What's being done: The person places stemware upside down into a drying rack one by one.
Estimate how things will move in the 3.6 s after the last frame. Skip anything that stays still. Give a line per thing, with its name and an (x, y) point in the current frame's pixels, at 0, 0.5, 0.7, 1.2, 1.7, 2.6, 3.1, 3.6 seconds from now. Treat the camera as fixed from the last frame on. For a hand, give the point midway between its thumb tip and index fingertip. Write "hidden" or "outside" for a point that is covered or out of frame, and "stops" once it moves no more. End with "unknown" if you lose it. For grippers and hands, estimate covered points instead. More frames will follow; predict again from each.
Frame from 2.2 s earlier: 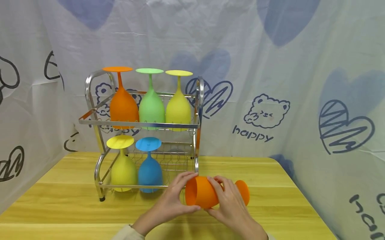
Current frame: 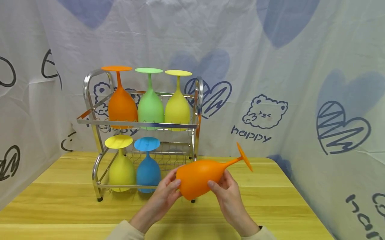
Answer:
orange plastic goblet: (206, 175) (204, 179) (201, 179) (195, 175) (187, 169) (176, 164) (174, 164) (174, 168)
left hand: (184, 169) (172, 171) (156, 169) (98, 159) (96, 161) (101, 159) stops
right hand: (207, 168) (202, 173) (199, 174) (191, 172) (182, 169) (172, 159) (172, 158) (174, 163)

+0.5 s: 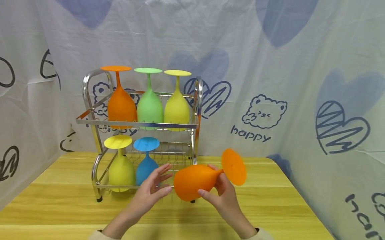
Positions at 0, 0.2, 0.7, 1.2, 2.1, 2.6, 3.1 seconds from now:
orange plastic goblet: (203, 179) (201, 179) (194, 175) (186, 169) (175, 164) (173, 165) (174, 168)
left hand: (171, 171) (156, 169) (98, 159) (95, 161) (101, 160) stops
right hand: (201, 174) (199, 174) (190, 173) (182, 169) (172, 159) (172, 158) (174, 163)

